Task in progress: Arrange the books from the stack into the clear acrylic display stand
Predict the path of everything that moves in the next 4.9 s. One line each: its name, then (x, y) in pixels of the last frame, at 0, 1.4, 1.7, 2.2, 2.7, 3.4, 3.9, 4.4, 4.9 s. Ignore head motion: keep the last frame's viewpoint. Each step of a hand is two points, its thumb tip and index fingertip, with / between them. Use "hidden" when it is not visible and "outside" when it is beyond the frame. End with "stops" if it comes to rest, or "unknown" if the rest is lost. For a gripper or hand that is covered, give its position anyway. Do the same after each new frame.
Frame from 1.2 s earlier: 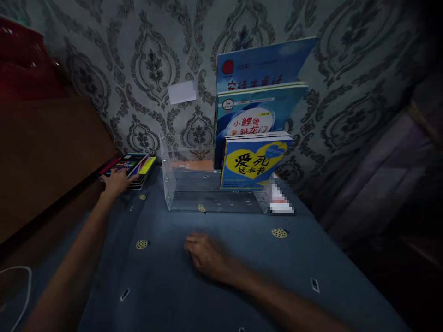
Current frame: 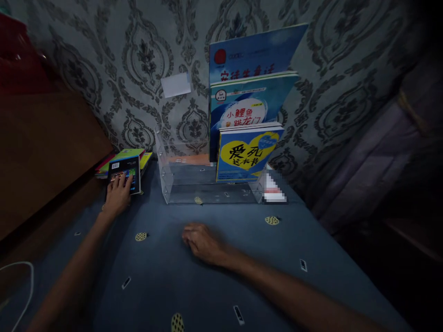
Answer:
Earth book with blue front and black back: (124, 179) (132, 215) (133, 229) (152, 250) (185, 255) (203, 247) (204, 247) (204, 244) (205, 243)
left hand: (127, 190)/(131, 176) (138, 196)/(140, 191) (141, 207)/(143, 198) (148, 223)/(154, 209) (172, 225)/(183, 213) (206, 219)/(226, 216) (212, 217)/(218, 213) (234, 252)/(228, 228) (227, 251)/(227, 234)
right hand: (189, 238)/(188, 249) (187, 238)/(186, 248) (188, 239)/(187, 248) (189, 232)/(180, 227) (205, 229)/(198, 219) (227, 229)/(220, 223) (228, 230)/(221, 224) (241, 234)/(228, 229) (243, 234)/(231, 230)

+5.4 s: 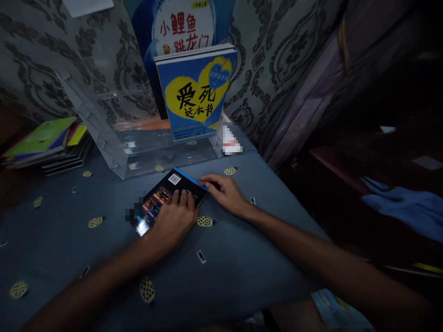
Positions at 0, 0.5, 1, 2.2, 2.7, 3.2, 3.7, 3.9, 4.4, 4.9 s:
left hand: (193, 208)/(191, 194) (193, 207)/(191, 195) (192, 206)/(191, 195) (193, 199)/(201, 188) (187, 198)/(196, 187) (178, 181)/(177, 170) (176, 181)/(179, 172) (178, 188)/(185, 181) (189, 232)/(189, 212) (187, 227)/(189, 213)
right hand: (205, 183)/(196, 180) (208, 178)/(200, 174) (210, 177)/(201, 175) (207, 184)/(197, 182) (203, 188)/(194, 189) (186, 176)/(176, 175) (186, 175)/(173, 169) (185, 174)/(174, 170) (181, 176)/(174, 171) (194, 203)/(181, 197)

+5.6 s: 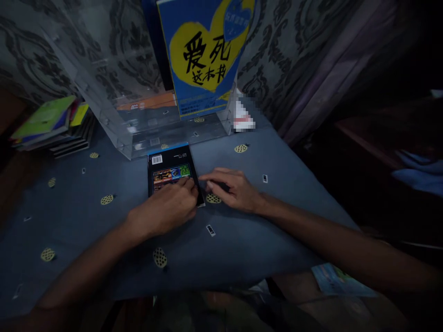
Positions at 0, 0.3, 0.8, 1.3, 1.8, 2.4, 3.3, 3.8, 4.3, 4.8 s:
left hand: (194, 202)/(197, 193) (191, 202)/(196, 197) (158, 216)/(163, 202) (172, 228)/(177, 211) (180, 222)/(187, 208) (176, 212)/(183, 198) (176, 211)/(183, 195) (178, 212)/(167, 179) (177, 215)/(167, 179) (169, 217)/(165, 183)
right hand: (208, 182)/(196, 182) (205, 197)/(191, 195) (201, 200)/(193, 201) (191, 219)/(181, 218) (196, 209)/(190, 212) (164, 175)/(153, 175) (183, 168)/(175, 157) (185, 181)/(178, 163) (195, 205)/(179, 183) (194, 208)/(180, 184)

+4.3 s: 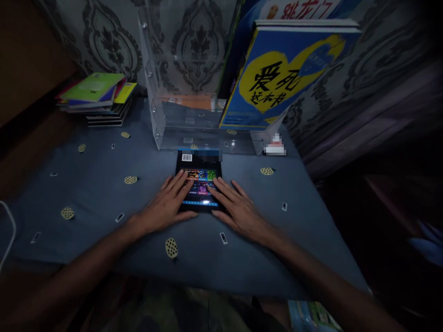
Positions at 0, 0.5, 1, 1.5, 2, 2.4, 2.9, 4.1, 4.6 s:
Earth book with blue front and black back: (199, 180) (198, 180) (198, 180) (200, 179) (203, 189) (230, 193) (204, 195) stops
left hand: (194, 214)/(195, 179) (187, 214)/(191, 181) (182, 207)/(192, 195) (184, 211)/(193, 198) (178, 187)/(193, 178) (193, 184)/(188, 186) (177, 185)/(179, 175) (190, 174)/(194, 165) (198, 175)/(202, 166)
right hand: (212, 210)/(206, 186) (211, 213)/(206, 186) (211, 214)/(206, 188) (219, 205)/(207, 196) (227, 214)/(215, 203) (284, 166)/(266, 182) (218, 159)/(220, 167) (211, 178)/(206, 167) (228, 164)/(219, 153)

